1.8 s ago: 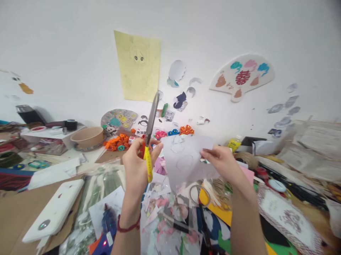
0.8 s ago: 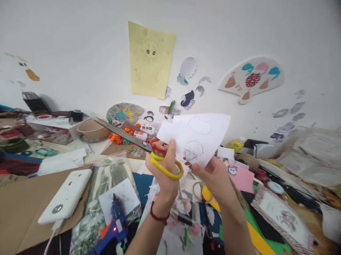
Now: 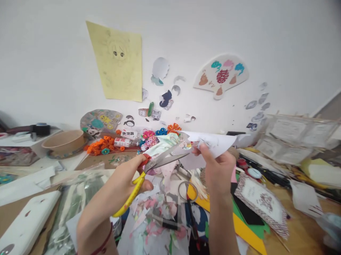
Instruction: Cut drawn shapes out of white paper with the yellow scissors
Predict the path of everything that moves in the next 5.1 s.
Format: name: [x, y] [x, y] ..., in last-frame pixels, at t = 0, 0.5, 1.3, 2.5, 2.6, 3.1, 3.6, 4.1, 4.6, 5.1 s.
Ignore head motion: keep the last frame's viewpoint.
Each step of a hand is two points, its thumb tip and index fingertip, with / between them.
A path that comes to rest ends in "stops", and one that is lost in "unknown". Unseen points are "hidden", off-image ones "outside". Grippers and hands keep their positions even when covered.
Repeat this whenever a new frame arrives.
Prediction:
scissors with yellow and red handles: [149, 166] [155, 168] [162, 166] stops
white paper with pencil drawings: [205, 147] [199, 151] [193, 148] [195, 148] stops
left hand: [153, 177]/[147, 171] [163, 176]/[154, 173] [159, 183]/[152, 169] [163, 180]/[149, 172] [163, 180]/[149, 172] [161, 179]/[149, 172] [159, 178]/[150, 171] [159, 177]/[152, 169] [161, 179]/[152, 171] [160, 180]/[150, 170]
right hand: [200, 145]/[199, 147] [190, 153]/[191, 161] [183, 159]/[190, 166] [184, 161]/[191, 166] [183, 161]/[191, 167] [184, 159]/[190, 164] [183, 159]/[188, 161] [182, 158]/[187, 156] [182, 158]/[188, 152] [190, 156]/[191, 155]

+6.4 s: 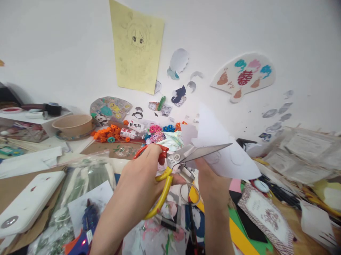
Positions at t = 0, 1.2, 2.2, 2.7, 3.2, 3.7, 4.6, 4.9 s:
white paper with pencil drawings: [220, 147] [229, 150] [229, 150] [228, 150] [224, 149] stops
left hand: [174, 172]/[159, 166] [173, 172]/[161, 168] [177, 174]/[162, 171] [176, 176]/[163, 172] [176, 177]/[163, 173] [176, 176]/[162, 170] [171, 179]/[165, 164] [173, 177]/[166, 164]
right hand: [190, 154]/[206, 140] [194, 155]/[201, 143] [199, 159]/[206, 146] [205, 161]/[210, 147] [205, 162]/[212, 144] [207, 162]/[226, 138] [210, 159]/[228, 141] [210, 160]/[229, 140]

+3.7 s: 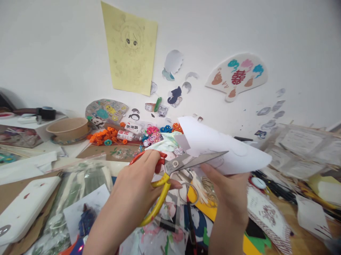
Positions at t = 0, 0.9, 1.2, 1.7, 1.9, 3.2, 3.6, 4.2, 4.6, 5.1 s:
scissors with yellow and red handles: [173, 165] [173, 164] [173, 164] [173, 164] [172, 164] [163, 149] [166, 151] [164, 144] [183, 152] [186, 155]
white paper with pencil drawings: [218, 149] [217, 151] [218, 150] [218, 151] [217, 152] [206, 152] [200, 153] [207, 143] [236, 144] [237, 146]
left hand: [172, 177]/[158, 171] [167, 180]/[161, 165] [169, 178]/[162, 165] [173, 177]/[161, 166] [173, 178]/[162, 165] [186, 155]/[171, 156] [186, 156]/[172, 156] [174, 151]/[164, 151] [186, 163]/[173, 157] [189, 163]/[177, 158]
right hand: [201, 162]/[220, 137] [204, 158]/[221, 140] [205, 159]/[222, 139] [204, 157]/[218, 139] [206, 156]/[220, 139] [197, 148]/[203, 142] [192, 150]/[196, 140] [213, 148]/[221, 135] [235, 150]/[237, 139] [225, 152]/[222, 141]

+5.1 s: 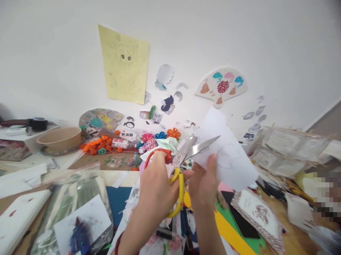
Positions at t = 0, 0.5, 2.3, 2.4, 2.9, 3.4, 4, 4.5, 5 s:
scissors with yellow and red handles: [178, 159] [177, 158] [169, 151] [170, 151] [171, 155] [172, 154] [172, 154] [171, 154] [171, 157]
white paper with pencil drawings: [222, 149] [216, 151] [200, 153] [200, 154] [204, 151] [205, 151] [208, 154] [200, 157] [190, 160]
left hand: [181, 167]/[170, 162] [181, 165]/[170, 165] [174, 156]/[164, 164] [174, 156]/[164, 164] [176, 155]/[166, 162] [175, 157]/[166, 164] [177, 157]/[168, 167] [176, 157]/[165, 167] [177, 160]/[163, 170]
right hand: [212, 155]/[211, 144] [204, 153]/[198, 145] [179, 152]/[184, 141] [179, 152]/[183, 141] [184, 153]/[184, 145] [184, 153]/[181, 149] [183, 153]/[183, 146] unknown

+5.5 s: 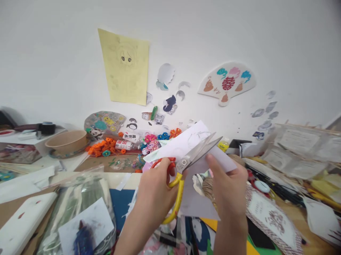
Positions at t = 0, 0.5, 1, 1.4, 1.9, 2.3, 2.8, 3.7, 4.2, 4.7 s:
scissors with yellow and red handles: [182, 164] [177, 164] [177, 165] [178, 166] [179, 168] [179, 169] [179, 169] [178, 172] [179, 172] [181, 175]
white paper with pencil drawings: [196, 161] [202, 168] [201, 169] [202, 171] [203, 172] [203, 172] [203, 172] [207, 182] [207, 180] [211, 182]
left hand: [182, 171]/[173, 176] [172, 174]/[164, 167] [170, 176]/[165, 172] [171, 177]/[165, 173] [176, 180]/[166, 176] [177, 181]/[167, 176] [176, 181]/[166, 177] [174, 186]/[165, 177] [177, 186]/[166, 176] [183, 185]/[169, 178]
right hand: [207, 155]/[206, 156] [211, 156]/[214, 160] [210, 158]/[213, 156] [209, 160]/[212, 156] [209, 161]/[212, 157] [210, 162]/[212, 158] [209, 162]/[211, 158] [213, 166]/[217, 161] [213, 166]/[217, 163] [220, 166]/[221, 163]

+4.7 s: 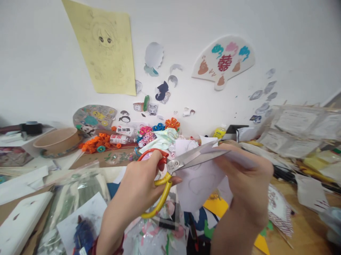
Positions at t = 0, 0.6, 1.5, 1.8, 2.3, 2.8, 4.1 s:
scissors with yellow and red handles: [174, 166] [177, 166] [180, 171] [180, 169] [174, 161] [174, 162] [176, 166]
white paper with pencil drawings: [204, 171] [207, 168] [213, 171] [214, 167] [198, 174] [213, 164] [217, 165]
left hand: [175, 176]/[161, 170] [177, 178]/[164, 171] [184, 184]/[167, 173] [179, 181]/[166, 173] [176, 170]/[161, 169] [173, 171]/[160, 166] [173, 176]/[158, 174]
right hand: [213, 153]/[213, 150] [219, 154]/[219, 152] [233, 148]/[233, 152] [241, 146]/[236, 152] [207, 174]/[206, 157] [222, 148]/[222, 142] [233, 144]/[230, 151]

